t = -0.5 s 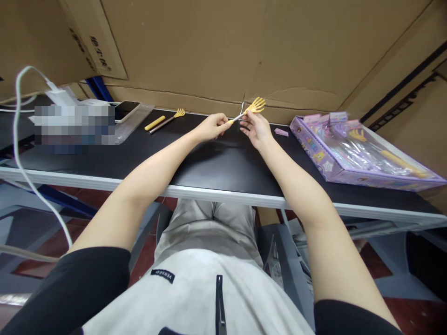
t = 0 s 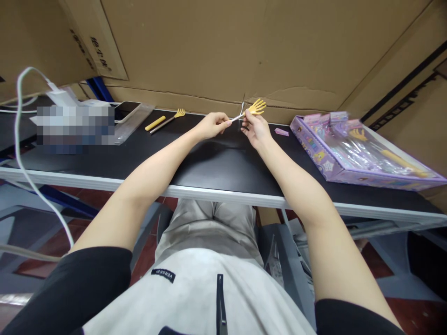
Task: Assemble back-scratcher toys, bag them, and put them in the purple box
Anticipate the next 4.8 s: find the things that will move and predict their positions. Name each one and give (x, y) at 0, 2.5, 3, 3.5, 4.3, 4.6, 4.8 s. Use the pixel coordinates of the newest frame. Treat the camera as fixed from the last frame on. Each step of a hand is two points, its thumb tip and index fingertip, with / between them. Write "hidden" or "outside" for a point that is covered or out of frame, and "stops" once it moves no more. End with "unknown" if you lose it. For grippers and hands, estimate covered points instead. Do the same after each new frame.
yellow telescopic back scratcher: (240, 116) (237, 110) (235, 109) (241, 108) (234, 127) stops
left hand: (234, 124)/(227, 127) (216, 117)/(213, 121) unknown
right hand: (239, 101)/(244, 114) (258, 91)/(252, 108) (264, 98)/(257, 105) (276, 105)/(272, 109) (232, 124)/(233, 126) (235, 128)/(234, 129) (233, 130)/(231, 130)

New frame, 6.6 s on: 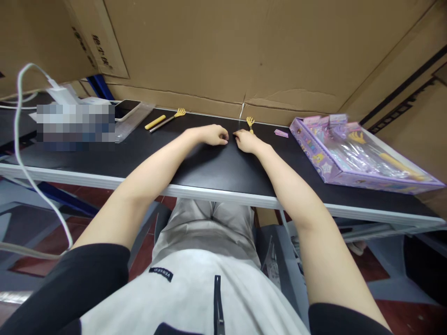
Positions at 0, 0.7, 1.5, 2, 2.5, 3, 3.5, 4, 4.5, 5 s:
clear plastic bag: hidden (136, 120) (135, 114) (184, 72) (193, 104) (199, 113) (202, 123) (196, 124) (194, 123) (186, 123)
left hand: (223, 143)/(226, 142) (145, 120)/(128, 114) (149, 99)/(145, 96) (194, 91)/(187, 86) (202, 89)/(197, 99) unknown
right hand: (237, 138)/(232, 135) (238, 139)/(234, 137) (238, 139)/(233, 137) (223, 117)/(225, 115) (230, 132)/(230, 125) (229, 129)/(232, 125) (227, 129)/(231, 129) (226, 132)/(230, 131) (229, 130)/(233, 127) (253, 142)/(256, 138)

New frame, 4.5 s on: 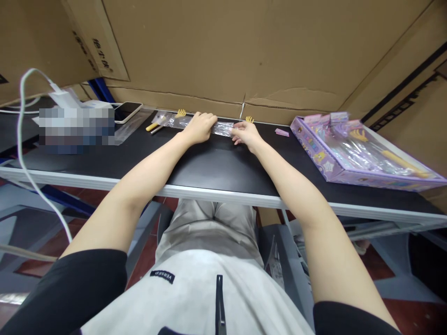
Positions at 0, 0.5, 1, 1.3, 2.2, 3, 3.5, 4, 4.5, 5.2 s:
yellow telescopic back scratcher: (250, 121) (252, 132) (249, 130) (247, 122) (227, 130) (211, 129) (203, 130) (204, 130) (205, 130) (221, 134)
clear plastic bag: (194, 124) (187, 124) (185, 124) (183, 123) (190, 125) (193, 126) (195, 129) (199, 129) (204, 130) (221, 134)
left hand: (208, 131)/(215, 126) (195, 130)/(202, 127) (193, 130)/(200, 128) (191, 130)/(199, 127) (201, 131)/(209, 128) (203, 129)/(209, 129) (208, 133)/(214, 133) (208, 133)/(215, 134) (209, 135)/(218, 136) (218, 143)/(224, 138)
right hand: (229, 130)/(234, 127) (254, 142)/(257, 137) (256, 136)/(257, 134) (257, 128)/(259, 126) (239, 135)/(242, 132) (231, 136)/(237, 132) (219, 137)/(229, 134) (220, 136)/(233, 132) (220, 140)/(225, 128) (216, 147)/(216, 145)

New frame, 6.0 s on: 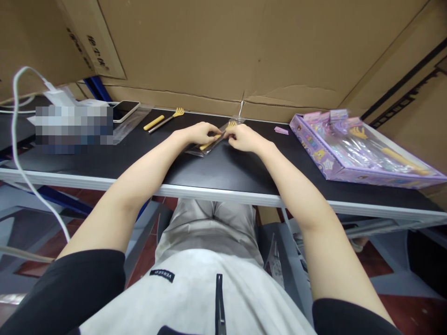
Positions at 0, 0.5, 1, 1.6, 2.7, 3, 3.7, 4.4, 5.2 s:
yellow telescopic back scratcher: (219, 136) (213, 129) (210, 130) (209, 130) (209, 130) (209, 129) (211, 132) (212, 132) (205, 131)
clear plastic bag: (219, 136) (213, 129) (211, 130) (210, 130) (211, 130) (211, 129) (213, 132) (213, 133) (206, 131)
small purple label card: (281, 130) (281, 130) (281, 130) (278, 132) (280, 132) (280, 132) (247, 125) stops
left hand: (215, 139)/(221, 136) (201, 134)/(213, 130) (198, 133)/(209, 131) (199, 133)/(209, 131) (202, 132)/(209, 132) (202, 132)/(209, 132) (201, 132)/(211, 133) (203, 133)/(212, 134) (234, 134)/(234, 121)

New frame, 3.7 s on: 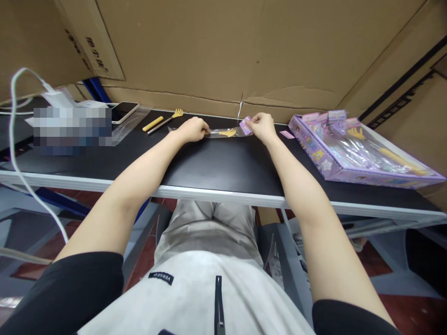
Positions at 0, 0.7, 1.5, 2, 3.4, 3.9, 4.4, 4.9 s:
yellow telescopic back scratcher: (210, 133) (211, 133) (204, 131) (203, 132) stops
clear plastic bag: (212, 133) (212, 134) (205, 131) (204, 133) stops
left hand: (201, 133)/(210, 133) (202, 134)/(211, 135) (233, 135)/(233, 122) (242, 141)/(240, 130) (243, 139)/(244, 125) (242, 137)/(243, 124) (244, 138)/(245, 125) (242, 136)/(241, 120)
right hand: (245, 122)/(248, 124) (246, 129)/(248, 128) (244, 121)/(254, 121) (249, 121)/(252, 121) (242, 120)/(246, 121) (244, 121)/(249, 119) (242, 123)/(244, 121) (244, 108)/(243, 122)

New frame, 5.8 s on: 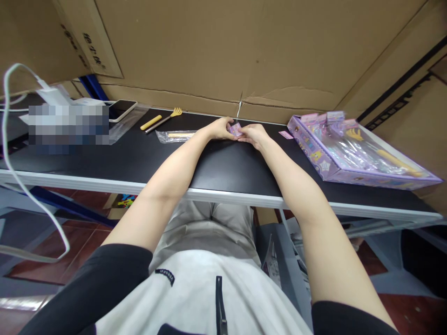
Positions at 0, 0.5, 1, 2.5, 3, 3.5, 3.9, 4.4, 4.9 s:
yellow telescopic back scratcher: (196, 135) (213, 134) (217, 125) (353, 125) (337, 135) (328, 141) (323, 141) hidden hidden
clear plastic bag: (196, 135) (213, 134) (216, 127) (354, 126) (339, 136) (329, 142) (325, 141) hidden hidden
small purple label card: (235, 130) (244, 128) (245, 110) (328, 119) (315, 122) (310, 120) stops
left hand: (236, 141)/(234, 124) (219, 135)/(219, 132) (216, 127)/(217, 120) (221, 123)/(219, 117) (222, 124)/(219, 119) (221, 125)/(220, 120) (221, 126)/(221, 122) (225, 128)/(222, 127) (213, 126)/(215, 126)
right hand: (237, 130)/(239, 128) (247, 129)/(249, 127) (249, 114)/(251, 110) (371, 139)/(376, 129) (354, 147)/(360, 140) (338, 155)/(338, 154) (333, 163)/(330, 164) (318, 117)/(318, 120) (239, 132)/(238, 127)

